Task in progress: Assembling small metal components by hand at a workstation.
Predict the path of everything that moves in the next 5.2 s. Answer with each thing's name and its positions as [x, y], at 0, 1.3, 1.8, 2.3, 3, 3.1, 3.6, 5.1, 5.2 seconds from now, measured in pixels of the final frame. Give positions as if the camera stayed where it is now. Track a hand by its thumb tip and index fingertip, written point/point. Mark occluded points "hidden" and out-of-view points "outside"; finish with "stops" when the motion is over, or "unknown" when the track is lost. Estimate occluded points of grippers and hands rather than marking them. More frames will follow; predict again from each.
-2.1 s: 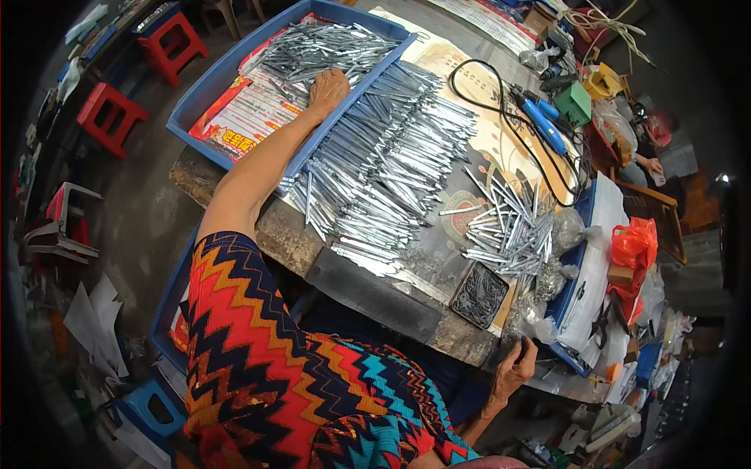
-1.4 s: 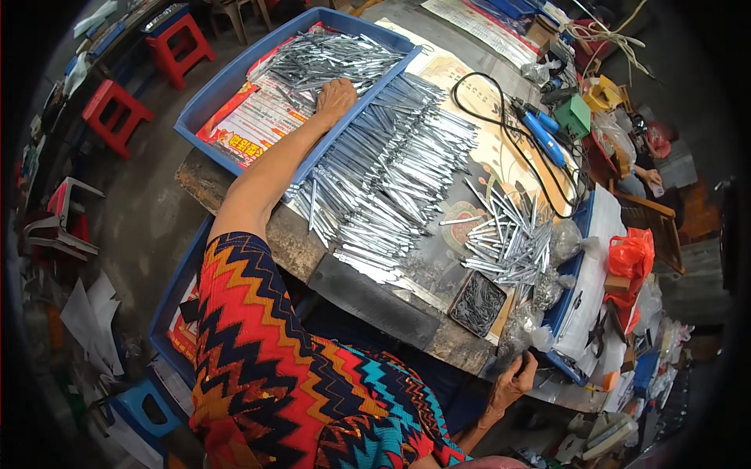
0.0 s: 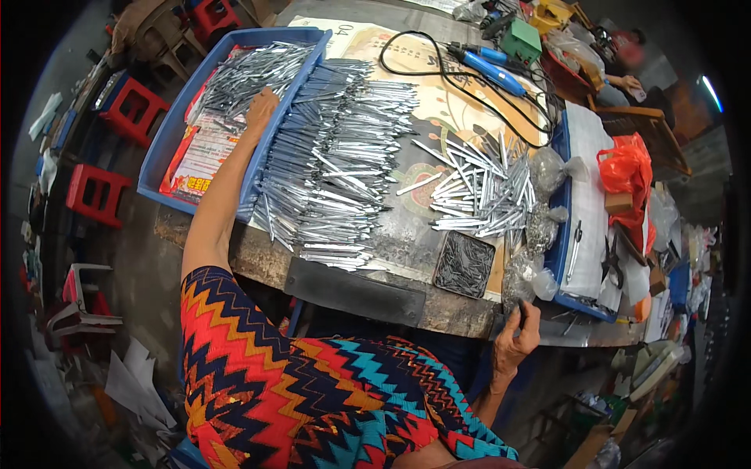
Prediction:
bunch of silver metal strips: hidden hidden hidden [234, 66] [465, 174] [483, 171] hidden hidden hidden
left hand: [284, 99]/[270, 96] [279, 100]/[267, 99] [254, 119]/[245, 116] [237, 80]/[233, 80] [487, 163]/[471, 153] [489, 171]/[475, 161] [369, 100]/[373, 83] [244, 121]/[241, 120] [238, 117]/[231, 119]
right hand: [519, 309]/[523, 303] [490, 233]/[495, 225] [479, 234]/[491, 210] [472, 267]/[488, 208] [496, 249]/[502, 198] [499, 244]/[505, 199] [485, 243]/[490, 203] [467, 242]/[476, 206] [466, 242]/[474, 206]

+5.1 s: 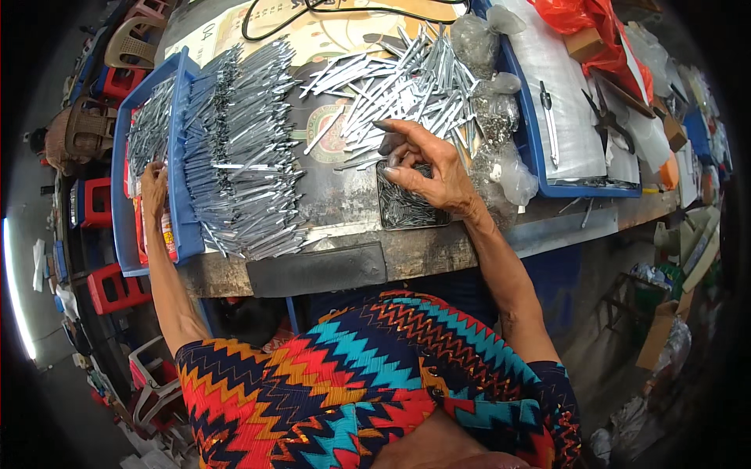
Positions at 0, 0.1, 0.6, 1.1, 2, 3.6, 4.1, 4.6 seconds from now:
left hand: [168, 168]/[168, 168] [164, 168]/[162, 172] [167, 167]/[158, 171] [166, 173]/[153, 179] [157, 177]/[151, 186] [163, 180]/[145, 191] [161, 183]/[157, 185] [164, 180]/[158, 181]

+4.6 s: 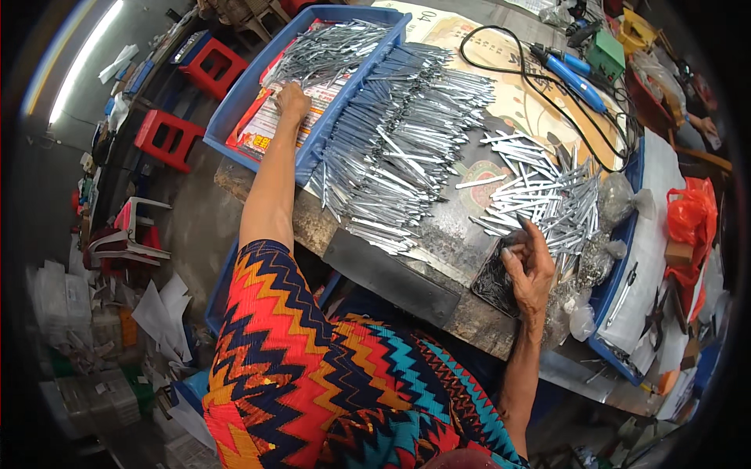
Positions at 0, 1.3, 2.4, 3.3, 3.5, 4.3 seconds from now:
bunch of silver metal strips: [279, 96] [482, 73] hidden hidden hidden hidden
bunch of silver metal strips: hidden hidden [331, 117] [334, 101] [336, 99] [361, 86]
left hand: [302, 97]/[295, 93] [493, 71]/[481, 57] [332, 116]/[330, 107] [325, 104]/[323, 98] [326, 105]/[325, 96] [341, 104]/[341, 94]
right hand: [506, 254]/[522, 221] [525, 245]/[534, 218] [553, 253]/[550, 221] [551, 253]/[547, 220] [549, 252]/[544, 220] [561, 255]/[555, 220]

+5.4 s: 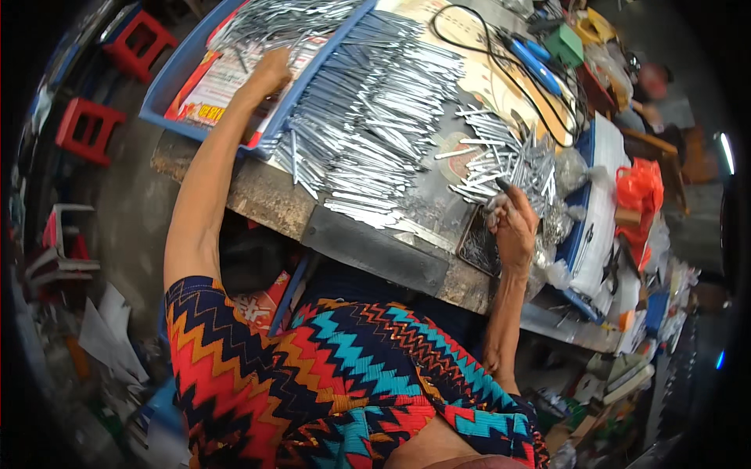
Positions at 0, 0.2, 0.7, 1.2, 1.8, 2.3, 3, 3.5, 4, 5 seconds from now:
bunch of silver metal strips: [289, 61] [268, 46] [483, 150] hidden hidden hidden hidden hidden hidden hidden
silver metal compass leg: hidden hidden hidden hidden hidden hidden hidden [498, 174] [504, 205] [509, 210]
left hand: [282, 71]/[283, 63] [269, 49]/[263, 52] [485, 148]/[482, 138] [500, 173]/[508, 165] [502, 166]/[505, 155] [491, 173]/[494, 163] [489, 175]/[493, 169] [496, 184]/[497, 180] [507, 199]/[506, 197] [507, 204]/[505, 199]
right hand: [513, 209]/[503, 181] [524, 204]/[509, 180] [531, 202]/[523, 183] [532, 197]/[527, 195] [501, 266]/[505, 264] [484, 256]/[490, 252] [483, 241]/[490, 240] [494, 241]/[500, 240] [505, 226]/[505, 226] [519, 219]/[515, 214]

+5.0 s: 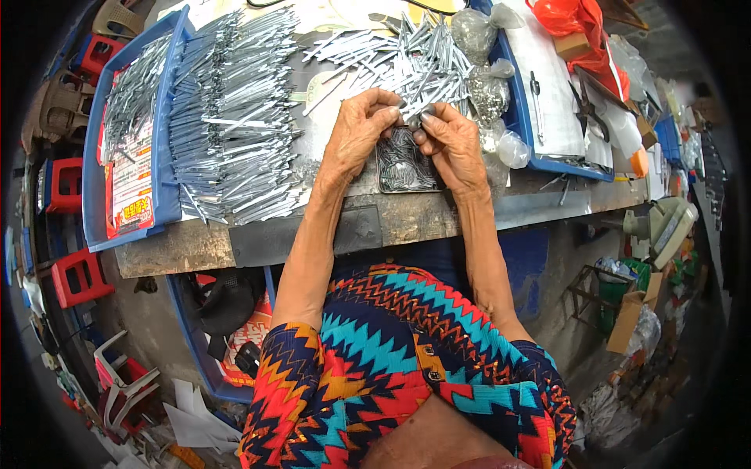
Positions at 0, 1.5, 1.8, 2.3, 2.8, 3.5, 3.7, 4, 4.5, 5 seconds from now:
silver metal compass leg: [411, 114] [429, 119] [416, 120] [414, 123] [412, 133] hidden hidden hidden hidden hidden
silver metal compass leg: [325, 95] [325, 95] [325, 95] [325, 95] [325, 95] hidden hidden hidden [373, 133] [393, 139]
left hand: [401, 110]/[401, 105] [416, 127]/[419, 121] [401, 135]/[405, 131] [402, 138]/[406, 134] [397, 143]/[403, 138] [329, 94]/[323, 87] [332, 97]/[326, 91] [334, 96]/[325, 89] [373, 119]/[378, 112] [396, 129]/[399, 129]
right hand: [426, 116]/[421, 114] [447, 98]/[442, 97] [436, 109]/[429, 110] [430, 110]/[422, 113] [423, 126]/[421, 126] [416, 148]/[416, 144] [422, 151]/[422, 143] [420, 155]/[421, 149] [408, 155]/[413, 150] [412, 150]/[416, 148]

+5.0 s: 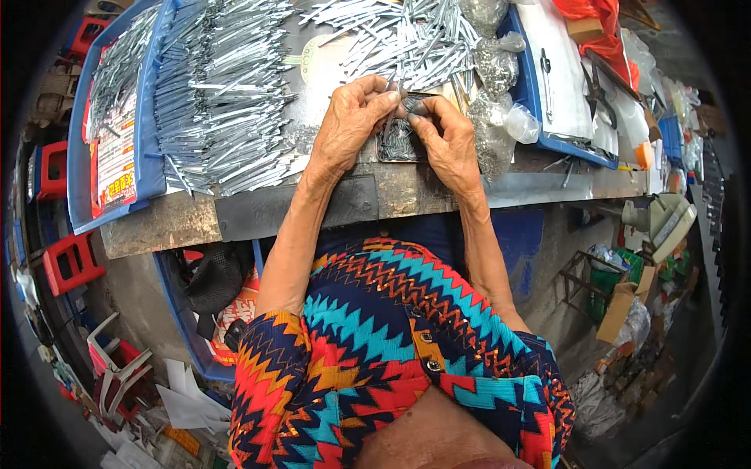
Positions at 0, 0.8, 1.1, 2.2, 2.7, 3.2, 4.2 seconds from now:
silver metal compass leg: [395, 106] [409, 85] [410, 81] [401, 86] [407, 90] [403, 87] hidden
left hand: [399, 95]/[402, 96] [401, 97]/[402, 100] [405, 102]/[403, 102] [398, 103]/[397, 104] [401, 105]/[398, 103] [392, 97]/[391, 98] [349, 63]/[343, 61]
right hand: [414, 119]/[419, 117] [426, 87]/[422, 78] [430, 74]/[423, 74] [412, 83]/[417, 88] [422, 81]/[423, 93] [416, 85]/[417, 91] [406, 123]/[411, 116]

